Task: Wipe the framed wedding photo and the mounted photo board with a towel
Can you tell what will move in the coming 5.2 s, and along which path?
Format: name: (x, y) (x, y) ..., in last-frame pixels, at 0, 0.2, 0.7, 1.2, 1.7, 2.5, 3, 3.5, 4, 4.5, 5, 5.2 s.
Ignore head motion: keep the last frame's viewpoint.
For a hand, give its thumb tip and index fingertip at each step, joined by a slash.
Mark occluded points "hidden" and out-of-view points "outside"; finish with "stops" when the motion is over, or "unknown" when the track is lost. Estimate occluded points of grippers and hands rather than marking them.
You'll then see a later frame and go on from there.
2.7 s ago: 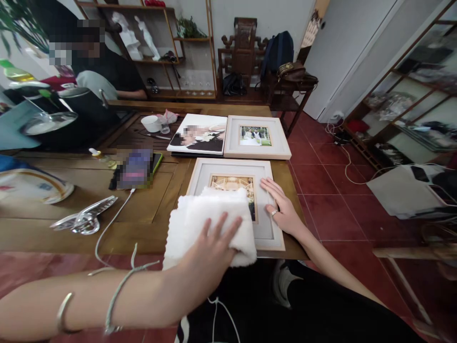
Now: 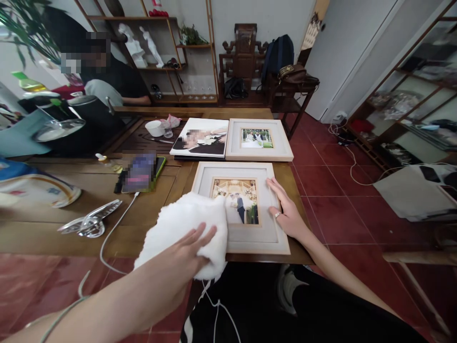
white towel: (184, 236) (191, 225) (214, 177) (235, 187) (239, 229) (237, 207) (184, 216) (201, 169) (187, 235) (202, 172) (198, 241) (205, 228)
left hand: (183, 267)/(206, 264) (187, 254)/(211, 248) (226, 188)/(236, 184) (248, 206)/(254, 200) (258, 261)/(260, 248) (251, 237)/(256, 228) (190, 240)/(201, 244) (207, 181)/(217, 178) (186, 260)/(202, 260) (211, 185)/(220, 181) (202, 271)/(218, 263) (211, 253)/(228, 245)

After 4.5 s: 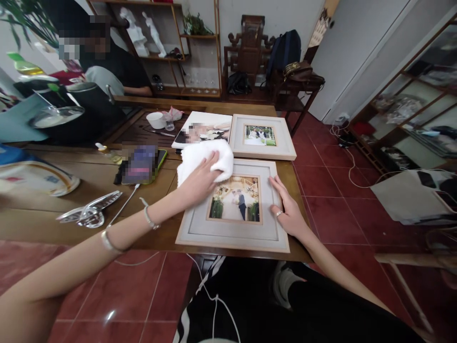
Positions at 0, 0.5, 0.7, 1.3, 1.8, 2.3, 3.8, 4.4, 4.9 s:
white towel: (205, 167) (199, 235) (206, 222) (227, 178) (211, 174) (196, 236) (194, 217) (231, 170) (234, 220)
left hand: (214, 180)/(222, 176) (202, 265)/(218, 257) (212, 247)/(229, 240) (249, 182)/(248, 182) (220, 185)/(228, 187) (192, 281)/(214, 263) (207, 249)/(214, 241) (246, 191)/(250, 185) (249, 255)/(252, 243)

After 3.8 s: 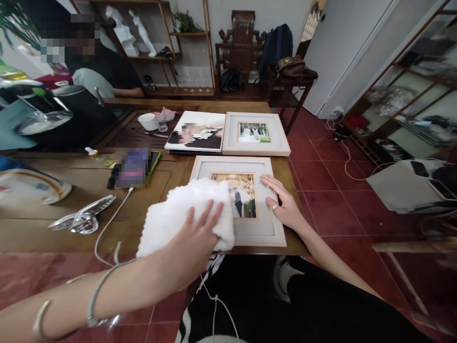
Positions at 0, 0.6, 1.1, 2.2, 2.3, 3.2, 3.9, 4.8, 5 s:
white towel: (189, 217) (226, 168) (230, 218) (185, 222) (187, 223) (200, 232) (211, 164) (221, 171) (225, 176)
left hand: (203, 248)/(211, 240) (241, 189)/(246, 183) (245, 252)/(249, 240) (195, 250)/(210, 249) (196, 251)/(211, 251) (204, 263)/(219, 251) (219, 182)/(229, 176) (234, 192)/(241, 184) (236, 197)/(245, 190)

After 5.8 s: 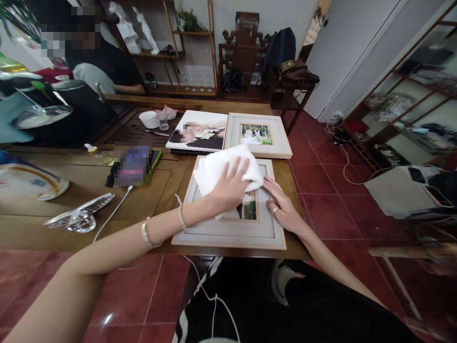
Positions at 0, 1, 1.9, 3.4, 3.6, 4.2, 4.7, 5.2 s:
white towel: (227, 174) (234, 182) (221, 172) (204, 166) (199, 187) (203, 175) (208, 238) (215, 169)
left hand: (242, 194)/(250, 185) (250, 204)/(255, 196) (230, 192)/(243, 188) (210, 185)/(216, 181) (207, 204)/(214, 203) (218, 197)/(224, 187) (217, 275)/(232, 258) (231, 189)/(235, 181)

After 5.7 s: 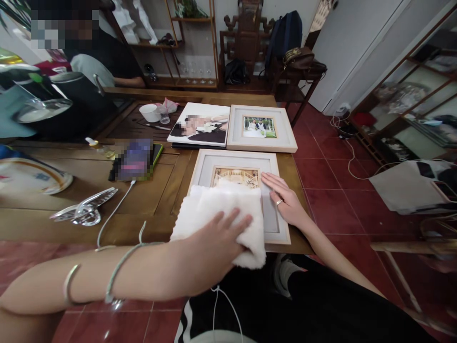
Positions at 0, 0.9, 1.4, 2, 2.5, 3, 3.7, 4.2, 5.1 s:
white towel: (220, 226) (181, 211) (196, 171) (185, 224) (235, 167) (223, 166) (242, 167) (234, 219) (241, 214)
left hand: (234, 257)/(242, 243) (195, 240)/(195, 248) (211, 186)/(212, 184) (188, 253)/(195, 251) (258, 170)/(256, 171) (232, 173)/(232, 176) (253, 185)/(261, 180) (250, 257)/(256, 244) (260, 244)/(264, 237)

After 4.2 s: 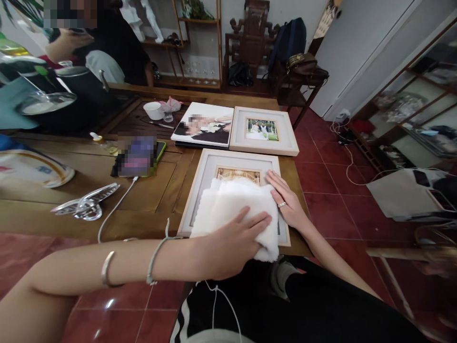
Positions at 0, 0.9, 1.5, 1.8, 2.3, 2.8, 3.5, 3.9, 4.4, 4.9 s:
white towel: (236, 219) (242, 214) (198, 188) (206, 152) (199, 215) (207, 156) (223, 224) (221, 160) (235, 209) (249, 167)
left hand: (250, 257)/(256, 245) (261, 245)/(264, 238) (209, 214)/(214, 208) (204, 169)/(217, 164) (202, 245)/(217, 239) (224, 176)/(226, 169) (236, 260)/(244, 247) (239, 182)/(241, 174) (250, 242)/(257, 229) (256, 179)/(266, 179)

